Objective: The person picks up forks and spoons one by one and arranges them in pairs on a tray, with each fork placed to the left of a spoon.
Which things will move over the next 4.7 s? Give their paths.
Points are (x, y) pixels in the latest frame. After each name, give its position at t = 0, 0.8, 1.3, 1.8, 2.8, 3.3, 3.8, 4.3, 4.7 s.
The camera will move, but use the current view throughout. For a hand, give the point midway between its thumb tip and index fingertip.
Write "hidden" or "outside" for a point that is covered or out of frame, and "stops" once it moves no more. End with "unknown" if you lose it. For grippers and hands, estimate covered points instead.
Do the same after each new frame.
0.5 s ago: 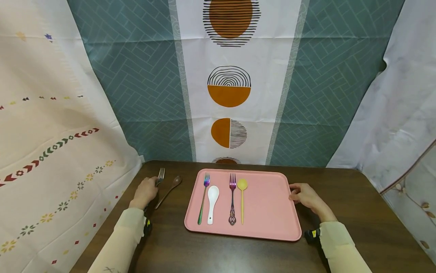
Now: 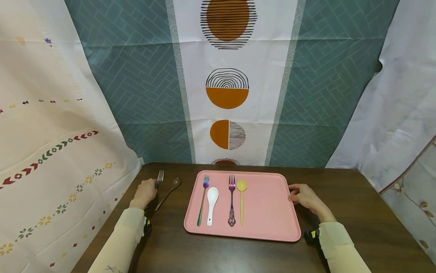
ornate silver fork: (153, 193) (160, 187) (173, 182) (192, 180) (215, 182) (226, 186) (234, 188) (243, 191) (251, 192)
left hand: (154, 187) (162, 180) (176, 174) (194, 172) (218, 175) (228, 177) (236, 179) (245, 182) (254, 185)

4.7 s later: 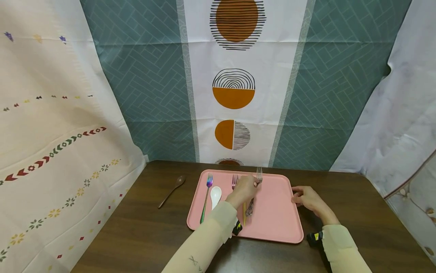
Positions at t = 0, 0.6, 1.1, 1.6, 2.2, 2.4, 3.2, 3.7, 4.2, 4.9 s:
ornate silver fork: (255, 192) (261, 196) (263, 201) stops
left hand: (258, 185) (260, 193) (261, 197) unknown

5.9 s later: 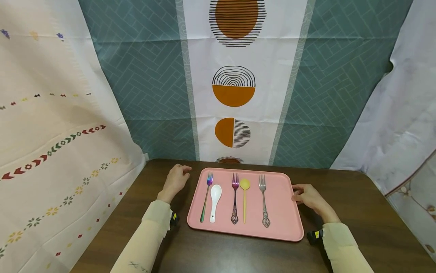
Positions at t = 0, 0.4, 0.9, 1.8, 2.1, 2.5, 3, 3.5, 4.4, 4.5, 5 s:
dark wooden spoon: (171, 190) (171, 190) (171, 190) (173, 192) (174, 192) (177, 190) (185, 186) (193, 183) (208, 178) (210, 177) (217, 177)
left hand: (188, 172) (177, 178) (174, 184) (175, 188) (174, 188) (178, 183) (184, 178) (193, 173) (209, 170) (211, 170) (219, 172)

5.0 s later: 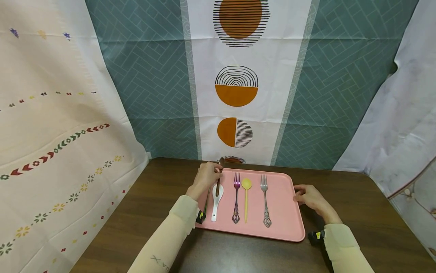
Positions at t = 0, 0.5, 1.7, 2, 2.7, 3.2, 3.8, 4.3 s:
dark wooden spoon: (219, 177) (229, 177) (256, 185) (260, 188) (271, 195) (275, 201) (275, 205) (276, 205)
left hand: (221, 171) (231, 171) (258, 180) (261, 182) (272, 190) (275, 198) stops

